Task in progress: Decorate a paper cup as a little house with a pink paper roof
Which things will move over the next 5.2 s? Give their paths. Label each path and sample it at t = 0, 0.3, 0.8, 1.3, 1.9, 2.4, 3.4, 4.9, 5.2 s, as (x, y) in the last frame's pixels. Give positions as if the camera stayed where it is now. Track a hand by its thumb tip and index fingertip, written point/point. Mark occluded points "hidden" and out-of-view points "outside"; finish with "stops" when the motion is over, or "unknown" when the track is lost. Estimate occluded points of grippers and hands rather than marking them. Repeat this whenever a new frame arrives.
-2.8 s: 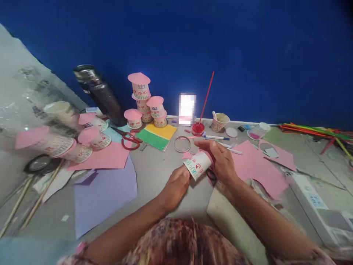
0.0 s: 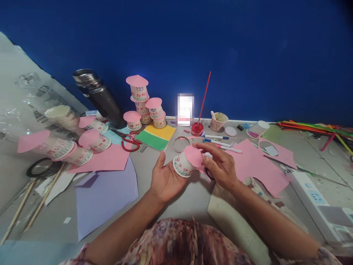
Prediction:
decorated paper cup with pink roof: (188, 161) (186, 160) (189, 160) (189, 161) (188, 162) (184, 162) (185, 154) (151, 129) (151, 129)
left hand: (165, 149)/(187, 148) (164, 150)/(186, 146) (166, 149)/(186, 148) (167, 150)/(187, 148) (167, 150)/(189, 150) (165, 150)/(185, 151) (187, 166)/(174, 137) unknown
right hand: (202, 157)/(194, 146) (197, 158)/(192, 146) (202, 150)/(197, 140) (200, 154)/(195, 146) (198, 156)/(194, 146) (193, 161)/(194, 169) (197, 153)/(197, 159) (186, 177)/(186, 179) (196, 160)/(197, 165)

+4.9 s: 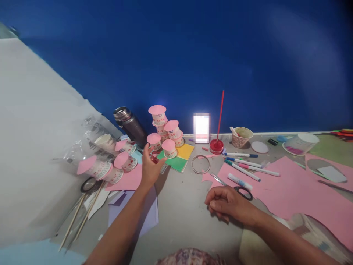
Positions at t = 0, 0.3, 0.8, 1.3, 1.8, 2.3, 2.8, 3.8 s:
black-handled scissors: (234, 188) (234, 188) (234, 188) (234, 188) (234, 188) (234, 188) (231, 195) (280, 167)
white glue pen with light blue cap: (240, 182) (239, 180) (238, 178) (269, 169) (271, 172) (273, 179) (275, 186) hidden
pink paper scrap with curved cutouts: (216, 181) (216, 181) (216, 181) (216, 181) (216, 181) (216, 181) (216, 181) (243, 208)
right hand: (206, 205)/(207, 206) (218, 183)/(220, 190) (248, 180)/(250, 185) (260, 167)/(265, 170) (270, 175)/(279, 179) (252, 181)/(254, 186) (239, 191)/(244, 194) (274, 170)/(276, 172)

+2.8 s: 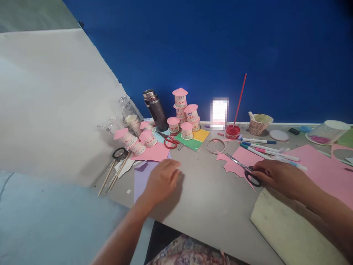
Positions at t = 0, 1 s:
black-handled scissors: (245, 169) (295, 136)
pink paper scrap with curved cutouts: (234, 167) (242, 163)
left hand: (177, 173)/(182, 171) (239, 171)/(229, 165)
right hand: (252, 169)/(257, 173) (293, 143)/(295, 148)

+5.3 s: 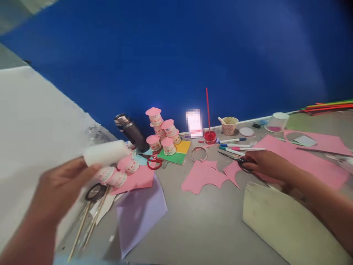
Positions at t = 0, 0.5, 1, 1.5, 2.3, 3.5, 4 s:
plain white paper cup: (105, 154) (215, 173) (221, 182) (198, 164) (200, 173) stops
white marker with pink cap: (247, 149) (247, 149) (247, 149) (247, 149) (240, 148) (236, 169) (247, 157)
left hand: (102, 161)/(103, 158) (206, 171)/(213, 171) (233, 201)/(221, 169) (200, 167)/(198, 154) (206, 172)/(202, 162) (225, 182)/(221, 196) (244, 176)/(236, 193)
right hand: (243, 163)/(249, 166) (239, 169)/(233, 153) (223, 187)/(220, 181) (265, 146)/(261, 147) (252, 138)/(255, 140) (232, 167)/(226, 173) (251, 148)/(251, 152)

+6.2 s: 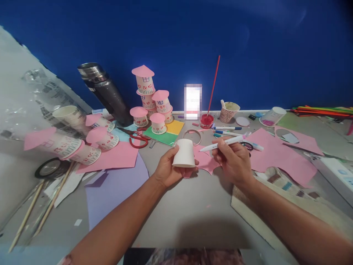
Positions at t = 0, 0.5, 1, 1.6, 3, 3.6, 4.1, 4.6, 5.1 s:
plain white paper cup: (184, 153) (188, 158) (188, 159) stops
white marker with pink cap: (223, 143) (224, 152) (222, 162) (219, 163) (217, 171) (217, 166) (218, 164) stops
left hand: (180, 145)/(191, 146) (183, 148)/(194, 148) (187, 150)/(193, 148) (188, 147)/(196, 151) (187, 146)/(196, 151) (187, 146)/(195, 153) (187, 146)/(194, 155) (186, 146)/(195, 152) (186, 146)/(194, 151)
right hand: (220, 138)/(214, 142) (213, 151)/(210, 154) (209, 162)/(206, 165) (207, 166)/(202, 165) (206, 173)/(201, 173) (208, 166)/(203, 167) (208, 164)/(204, 165) stops

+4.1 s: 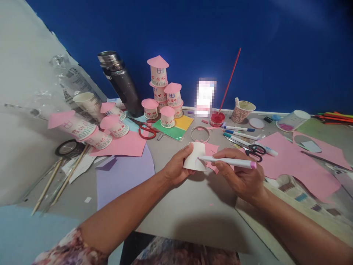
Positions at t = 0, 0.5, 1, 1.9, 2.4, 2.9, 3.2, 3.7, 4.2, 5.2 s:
white marker with pink cap: (228, 161) (230, 162) (231, 162) (226, 166) (227, 165) (228, 166) (233, 163) (230, 168) (232, 167) (235, 165)
left hand: (195, 140)/(202, 151) (195, 140)/(203, 147) (195, 140)/(202, 146) (195, 141)/(202, 143) (195, 143)/(202, 142) (195, 144)/(202, 140) (193, 142)/(200, 140) (195, 144)/(203, 140) stops

